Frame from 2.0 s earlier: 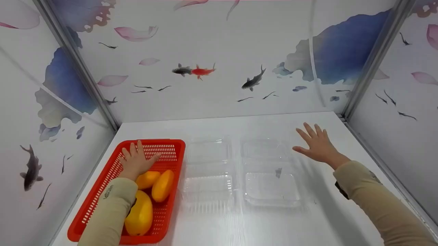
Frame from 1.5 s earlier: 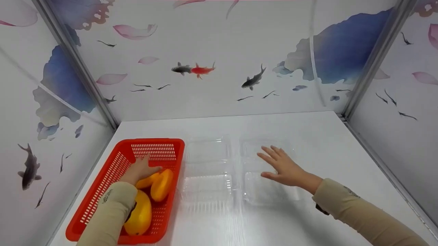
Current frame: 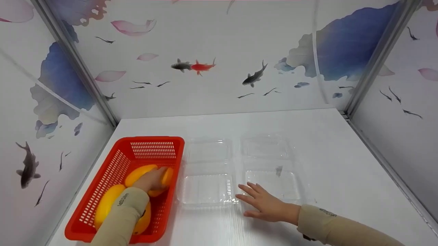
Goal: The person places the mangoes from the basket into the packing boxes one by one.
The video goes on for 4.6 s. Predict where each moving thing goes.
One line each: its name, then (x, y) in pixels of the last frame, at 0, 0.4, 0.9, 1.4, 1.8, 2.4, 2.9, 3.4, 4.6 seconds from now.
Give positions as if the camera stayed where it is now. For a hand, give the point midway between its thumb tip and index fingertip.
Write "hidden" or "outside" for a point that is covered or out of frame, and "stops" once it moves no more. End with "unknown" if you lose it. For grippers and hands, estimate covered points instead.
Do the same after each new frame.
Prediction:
small orange mango: (162, 181) (163, 179) (160, 165) (168, 152) (183, 152) (209, 168) (221, 181) (224, 185) (223, 186)
left hand: (174, 176) (172, 173) (167, 160) (175, 148) (189, 147) (215, 160) (227, 174) (230, 180) (215, 157)

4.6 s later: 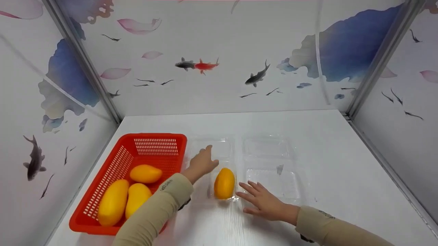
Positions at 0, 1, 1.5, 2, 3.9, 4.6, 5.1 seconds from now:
left hand: (217, 154) (161, 169) (151, 169) (153, 170) unknown

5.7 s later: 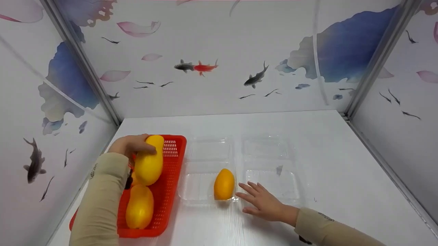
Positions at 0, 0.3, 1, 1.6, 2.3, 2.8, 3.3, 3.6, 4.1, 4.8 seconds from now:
large yellow mango: (149, 161) (169, 156) (198, 170) (202, 182) (202, 184) (207, 187) stops
clear plastic clamshell box: (208, 171) (208, 171) (208, 171) (208, 171) (208, 171) (208, 171) (217, 177) (217, 176) stops
left hand: (161, 147) (179, 142) (208, 157) (213, 172) (212, 175) (213, 175) (210, 193) (205, 196) stops

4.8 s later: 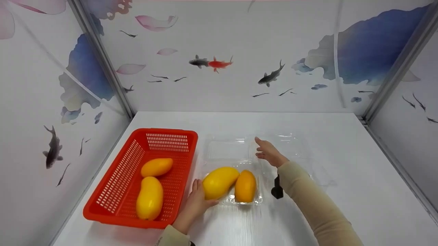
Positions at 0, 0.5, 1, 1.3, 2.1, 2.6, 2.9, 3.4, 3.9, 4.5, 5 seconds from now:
small orange mango: (246, 186) (246, 186) (246, 186) (246, 186) (246, 186) (246, 186) (246, 186) (246, 186) (246, 187) (242, 164) (235, 146)
large yellow mango: (220, 182) (220, 182) (220, 182) (220, 182) (220, 182) (220, 182) (220, 182) (220, 182) (218, 182) (217, 160) (213, 143)
clear plastic clamshell box: (229, 171) (229, 164) (228, 170) (227, 179) (228, 182) (227, 183) (227, 182) (227, 182) (228, 182) (225, 160) (221, 142)
left hand: (212, 190) (212, 189) (210, 190) (201, 191) (199, 190) (202, 190) (203, 191) (201, 191) (240, 203) (238, 173) (234, 152)
right hand: (261, 141) (266, 139) (265, 146) (266, 163) (263, 190) (262, 191) (261, 192) (263, 192) (311, 156) (320, 157) (318, 161)

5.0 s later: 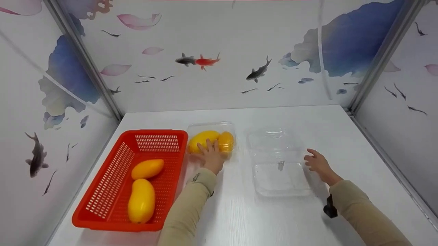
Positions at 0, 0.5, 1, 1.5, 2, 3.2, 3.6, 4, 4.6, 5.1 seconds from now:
small orange mango: (148, 169) (148, 169) (148, 169) (150, 168) (150, 168) hidden (151, 157) (156, 148) (170, 136) (203, 134)
clear plastic clamshell box: (277, 163) (274, 164) (267, 166) stops
left hand: (225, 149) (204, 130) (155, 147) (158, 164) (161, 164) unknown
right hand: (307, 153) (303, 157) (297, 159) stops

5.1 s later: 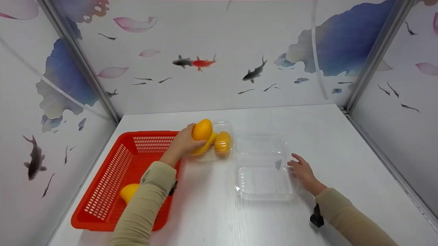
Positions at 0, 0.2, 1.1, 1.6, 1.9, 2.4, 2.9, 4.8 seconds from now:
small orange mango: (201, 135) (216, 137) (267, 160) (278, 175) (279, 179) stops
large yellow mango: (133, 196) (133, 196) (133, 196) (133, 196) (133, 196) (133, 196) (133, 196) (140, 205)
left hand: (205, 134) (221, 137) (271, 160) (283, 175) (283, 179) (285, 180) (285, 178) (149, 181)

